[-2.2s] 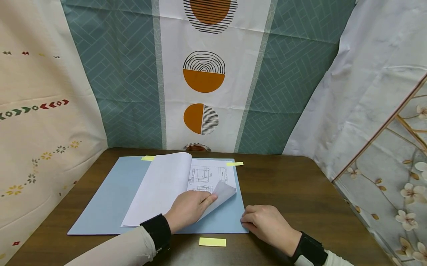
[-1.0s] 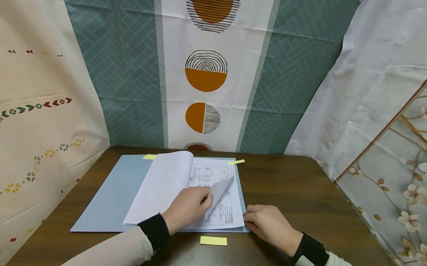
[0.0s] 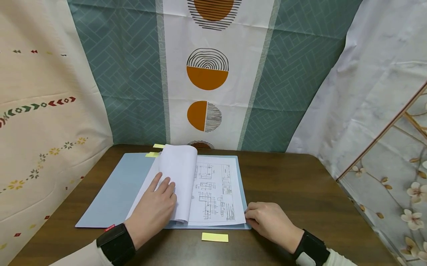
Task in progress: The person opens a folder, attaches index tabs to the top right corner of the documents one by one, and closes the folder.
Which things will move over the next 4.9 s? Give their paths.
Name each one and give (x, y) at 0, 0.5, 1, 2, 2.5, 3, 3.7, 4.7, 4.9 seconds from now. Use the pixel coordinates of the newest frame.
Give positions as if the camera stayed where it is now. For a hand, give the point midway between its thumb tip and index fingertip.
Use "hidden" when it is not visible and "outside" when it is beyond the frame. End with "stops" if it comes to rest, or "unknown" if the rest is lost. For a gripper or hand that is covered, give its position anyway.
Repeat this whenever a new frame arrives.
white document page with technical drawing: (175, 180) (168, 185) stops
left hand: (167, 203) (159, 207) (161, 207) (182, 208) (207, 235) (210, 241) (210, 238) (213, 241) (210, 240)

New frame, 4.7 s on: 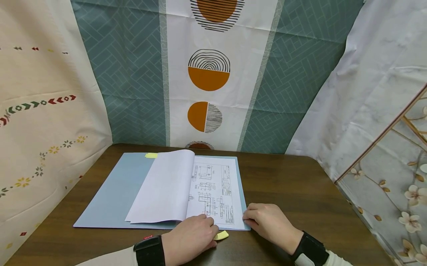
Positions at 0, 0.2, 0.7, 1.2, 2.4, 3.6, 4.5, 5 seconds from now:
pad of yellow index tabs: (220, 236) (219, 241) (219, 238) (219, 243) (218, 211) (215, 196) (215, 197) (218, 200)
left hand: (213, 242) (209, 240) (210, 238) (210, 241) (213, 216) (213, 200) (215, 202) (215, 205)
right hand: (243, 223) (243, 223) (243, 223) (244, 223) (243, 223) (221, 200) stops

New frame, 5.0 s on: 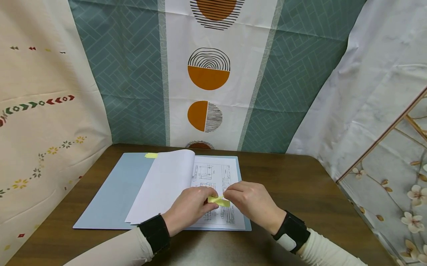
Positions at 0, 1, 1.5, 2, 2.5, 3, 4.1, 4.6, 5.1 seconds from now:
pad of yellow index tabs: (218, 201) (213, 210) (212, 226) (210, 239) (209, 242) stops
single yellow index tab: (220, 197) (221, 195) (224, 196) (224, 197) (225, 197) (226, 196) (231, 180) (234, 168) (233, 161)
left hand: (215, 206) (209, 213) (208, 229) (204, 242) (204, 245) (208, 221) (203, 208) stops
right hand: (224, 200) (230, 197) (233, 199) (234, 200) (235, 201) (236, 200) (237, 183) (239, 170) (236, 161)

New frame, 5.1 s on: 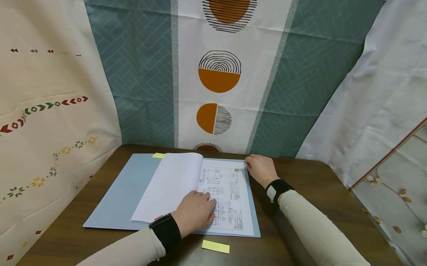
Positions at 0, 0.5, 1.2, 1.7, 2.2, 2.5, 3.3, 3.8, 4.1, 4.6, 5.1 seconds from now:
left hand: (211, 211) (211, 211) (212, 211) (212, 212) (212, 212) (212, 212) (219, 195) (234, 176) (240, 176) stops

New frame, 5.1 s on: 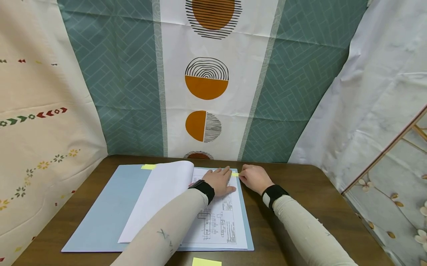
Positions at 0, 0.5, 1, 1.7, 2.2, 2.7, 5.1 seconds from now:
left hand: (231, 181) (234, 183) (231, 182) (230, 183) (224, 180) (201, 182) unknown
right hand: (238, 178) (238, 178) (238, 179) (238, 179) (238, 178) (239, 188) (245, 244)

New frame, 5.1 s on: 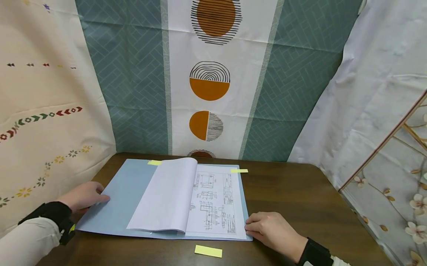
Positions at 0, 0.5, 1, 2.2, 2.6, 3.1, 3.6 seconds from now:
light blue folder: hidden (170, 194) (181, 190) (212, 194) (211, 198) stops
white document page with technical drawing: (168, 196) (167, 192) (174, 186) hidden hidden hidden hidden

